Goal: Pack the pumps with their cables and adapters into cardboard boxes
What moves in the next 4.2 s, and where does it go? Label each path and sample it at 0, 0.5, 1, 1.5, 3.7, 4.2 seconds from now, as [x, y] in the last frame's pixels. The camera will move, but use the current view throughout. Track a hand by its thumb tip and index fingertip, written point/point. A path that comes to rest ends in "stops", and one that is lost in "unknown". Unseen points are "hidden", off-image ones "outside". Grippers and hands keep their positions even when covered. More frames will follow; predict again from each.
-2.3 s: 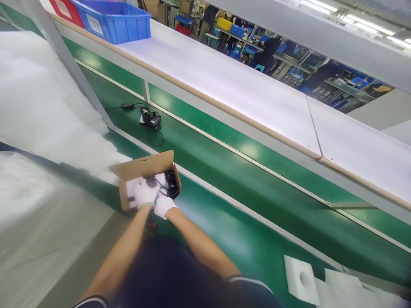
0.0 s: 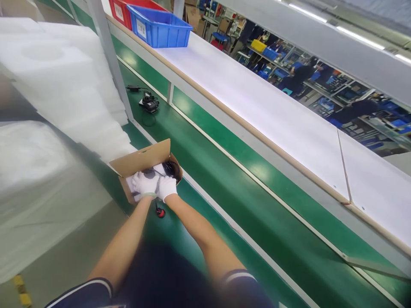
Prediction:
brown cardboard box: [148, 175] [151, 170] [153, 169] [155, 168] [154, 173] [151, 176]
black pump with cable and foam padding: [153, 176] [157, 173] [159, 171] [161, 171] [151, 179] [152, 180]
left hand: [156, 176]/[141, 172] [160, 172]/[146, 171] [161, 170]/[149, 167] [162, 175]/[156, 167] [123, 188]/[123, 175] [145, 186]/[149, 173]
right hand: [158, 190]/[161, 182] [165, 181]/[167, 174] [168, 181]/[167, 173] [159, 209]/[162, 205] [130, 192]/[132, 187] [164, 186]/[171, 175]

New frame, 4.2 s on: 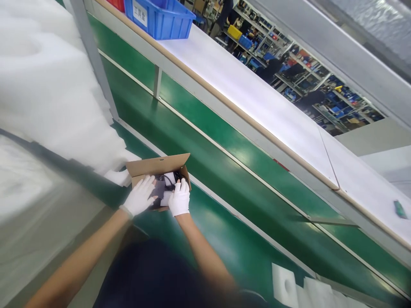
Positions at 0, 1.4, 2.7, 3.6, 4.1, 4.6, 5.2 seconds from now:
brown cardboard box: [160, 183] [157, 181] [157, 182] [157, 183] [156, 184] [158, 192] [159, 192]
left hand: [156, 195]/[158, 181] [166, 192]/[167, 185] [166, 193]/[173, 184] [175, 198]/[179, 185] [172, 195]/[177, 187] unknown
right hand: [175, 191]/[180, 179] [169, 189]/[178, 179] [168, 193]/[172, 183] [184, 189]/[184, 182] [179, 191]/[179, 181] [183, 190]/[182, 190] [182, 196]/[182, 184]

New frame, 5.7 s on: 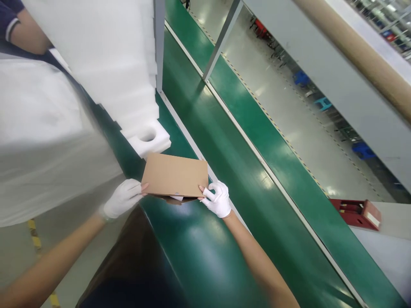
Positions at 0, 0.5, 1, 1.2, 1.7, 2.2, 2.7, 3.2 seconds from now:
brown cardboard box: [175, 178] [175, 177] [178, 173] [178, 168] [180, 168] [180, 165] [180, 164] [185, 165]
left hand: [143, 192]/[149, 185] [156, 194]/[158, 186] [161, 182]/[163, 176] [165, 181]/[166, 173] [169, 180]/[172, 171] [169, 179]/[174, 169] [170, 181]/[174, 169] [194, 153]/[195, 145]
right hand: [200, 196]/[200, 187] [197, 197]/[190, 190] [187, 198]/[185, 196] [187, 196]/[184, 193] [177, 196]/[179, 186] [173, 183]/[173, 186] [175, 184]/[174, 183] [176, 181]/[181, 180]

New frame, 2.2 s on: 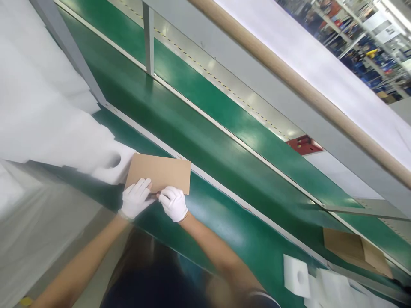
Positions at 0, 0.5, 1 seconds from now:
left hand: [154, 194]/[154, 184] [155, 195]/[154, 184] [167, 162]/[166, 153]
right hand: [159, 197]/[160, 199] [161, 196]/[160, 196] [161, 194]/[166, 190]

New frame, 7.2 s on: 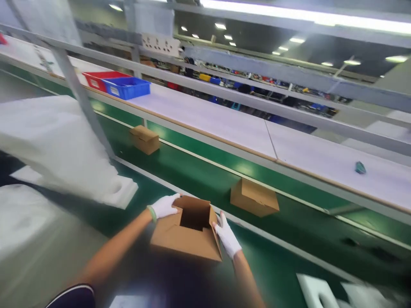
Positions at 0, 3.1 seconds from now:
brown cardboard box: [190, 228] [182, 216]
left hand: [179, 210]/[182, 193] [158, 207]/[158, 211]
right hand: [213, 217]/[221, 206] [202, 199]/[202, 188]

